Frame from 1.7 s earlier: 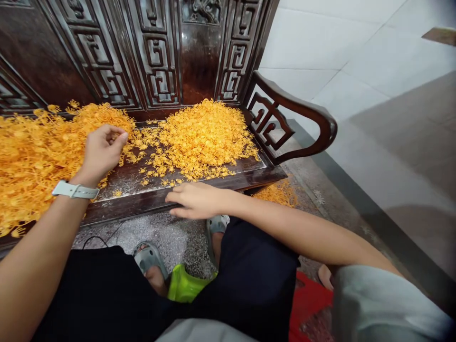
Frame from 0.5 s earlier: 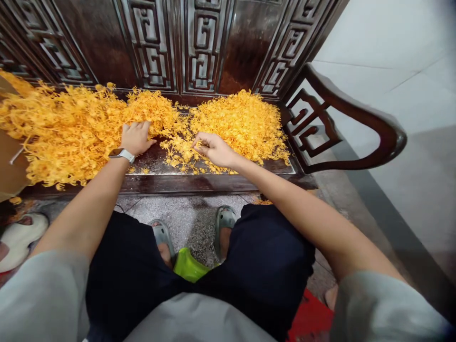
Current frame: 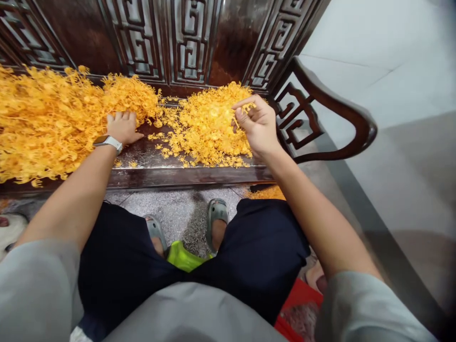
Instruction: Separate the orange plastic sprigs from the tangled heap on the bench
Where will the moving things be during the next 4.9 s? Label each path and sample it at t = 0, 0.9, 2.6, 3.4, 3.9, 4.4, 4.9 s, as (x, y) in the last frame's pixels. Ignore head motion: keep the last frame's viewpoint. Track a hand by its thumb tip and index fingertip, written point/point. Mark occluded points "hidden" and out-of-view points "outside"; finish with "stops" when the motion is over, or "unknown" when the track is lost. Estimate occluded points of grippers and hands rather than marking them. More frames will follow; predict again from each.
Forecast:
small orange plastic sprig: (236, 121) (259, 118) hidden hidden hidden hidden hidden
branched orange plastic sprig: hidden hidden (153, 104) (200, 157) (218, 156) (181, 170) (192, 170)
left hand: (155, 132)/(137, 116) (204, 123)/(187, 127) (141, 92)/(137, 106) (214, 136)/(187, 148) (220, 154)/(190, 169) (197, 136)/(181, 152) (210, 140)/(196, 152)
right hand: (235, 107)/(231, 110) (258, 97)/(257, 109) (284, 77)/(259, 100) (222, 100)/(227, 112) (241, 87)/(246, 112) (234, 122)/(237, 117) (229, 108)/(210, 126)

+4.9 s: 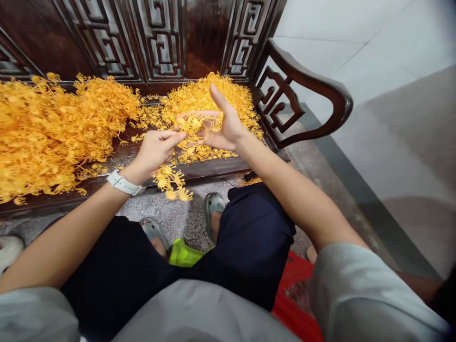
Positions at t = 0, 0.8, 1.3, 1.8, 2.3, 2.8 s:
branched orange plastic sprig: (175, 166) (167, 167) (165, 176) (156, 178) (164, 174) (170, 161)
orange plastic floret tuft: (192, 123) (226, 120) (219, 127) hidden hidden hidden
left hand: (188, 134)/(177, 147) (185, 138)/(167, 149) (190, 149)/(177, 158) (167, 141)/(152, 155) (169, 138)/(166, 147) (176, 145)/(166, 157)
right hand: (199, 97)/(187, 119) (212, 90)/(216, 99) (206, 108)/(217, 120) (232, 116)/(238, 123) (188, 111)/(189, 129) (186, 139)/(199, 134)

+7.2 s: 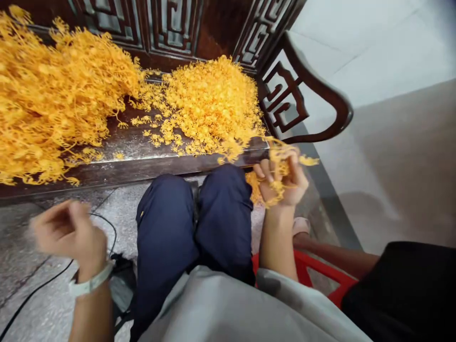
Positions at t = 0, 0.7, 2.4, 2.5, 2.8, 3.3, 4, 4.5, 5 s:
branched orange plastic sprig: (276, 166) (286, 181) (153, 65) (154, 61) (167, 115) (179, 116) (171, 138) (154, 89) (177, 121)
left hand: (114, 200)/(102, 183) (291, 170)/(273, 170) (130, 57)/(139, 92) (134, 57)/(143, 93) (174, 74)/(159, 99) (186, 90)/(163, 99) (175, 71)/(166, 98) (141, 48)/(131, 87) (184, 83)/(175, 105)
right hand: (293, 155)/(284, 162) (303, 168)/(291, 171) (215, 120)/(214, 120) (223, 83)/(226, 90) (213, 81)/(201, 94) (195, 101)/(193, 103) (180, 131)/(182, 163) (156, 266)/(185, 243) (220, 102)/(214, 99)

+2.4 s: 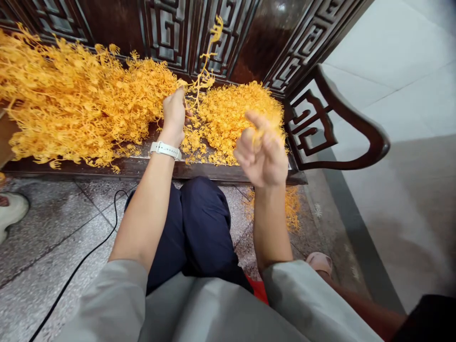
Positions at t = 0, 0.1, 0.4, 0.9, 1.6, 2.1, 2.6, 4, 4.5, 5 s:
branched orange plastic sprig: (198, 84) (200, 81) (201, 124) (212, 126) (203, 143) (195, 102) (211, 130) (212, 141) (196, 115) (220, 125)
left hand: (182, 77)/(181, 103) (186, 77)/(185, 104) (215, 92)/(197, 110) (221, 105)/(201, 111) (218, 90)/(205, 110) (194, 72)/(177, 99) (224, 101)/(211, 117) (221, 101)/(207, 117) (212, 83)/(214, 114) (234, 89)/(225, 123)
right hand: (249, 133)/(246, 133) (257, 104)/(257, 109) (248, 101)/(233, 110) (230, 115)/(226, 117) (214, 138)/(209, 166) (181, 245)/(203, 236) (252, 119)/(246, 116) (221, 168)/(217, 182) (257, 142)/(243, 142) (215, 138)/(214, 142)

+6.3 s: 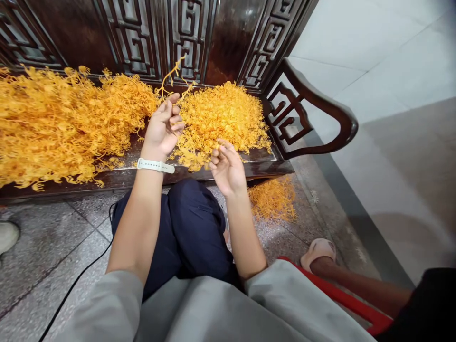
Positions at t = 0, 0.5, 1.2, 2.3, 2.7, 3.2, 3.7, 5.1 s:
branched orange plastic sprig: (176, 100) (181, 119) (181, 147) (153, 129) (177, 125) (186, 148) (186, 163) (174, 131)
left hand: (172, 100)/(173, 97) (174, 108)/(173, 94) (176, 116)/(174, 110) (135, 108)/(129, 104) (165, 111)/(160, 109) (181, 117)/(175, 113) (177, 127)/(170, 122) (155, 106)/(153, 92)
right hand: (220, 150)/(221, 143) (230, 135)/(215, 137) (190, 150)/(189, 139) (217, 313)/(218, 305) (236, 128)/(229, 133) (191, 156)/(193, 150) (197, 167)/(196, 181) (206, 148)/(204, 145)

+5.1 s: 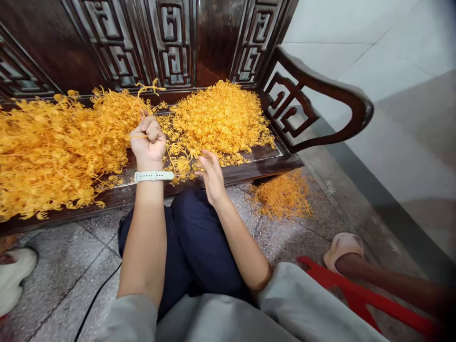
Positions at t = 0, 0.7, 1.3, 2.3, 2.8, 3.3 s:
branched orange plastic sprig: (167, 143) (156, 144) (194, 157) (187, 168) (193, 176) (149, 154)
orange plastic floret tuft: hidden hidden hidden (199, 197) (205, 201) (218, 302)
left hand: (144, 120)/(138, 108) (136, 123)/(126, 123) (176, 124)/(164, 120) (173, 132)/(164, 122) (175, 134)/(167, 130) (115, 126)/(109, 122)
right hand: (201, 157)/(200, 153) (199, 323)/(215, 340) (209, 161)/(200, 168) (201, 203)/(200, 214) (209, 218)/(203, 228) (205, 303)/(212, 308)

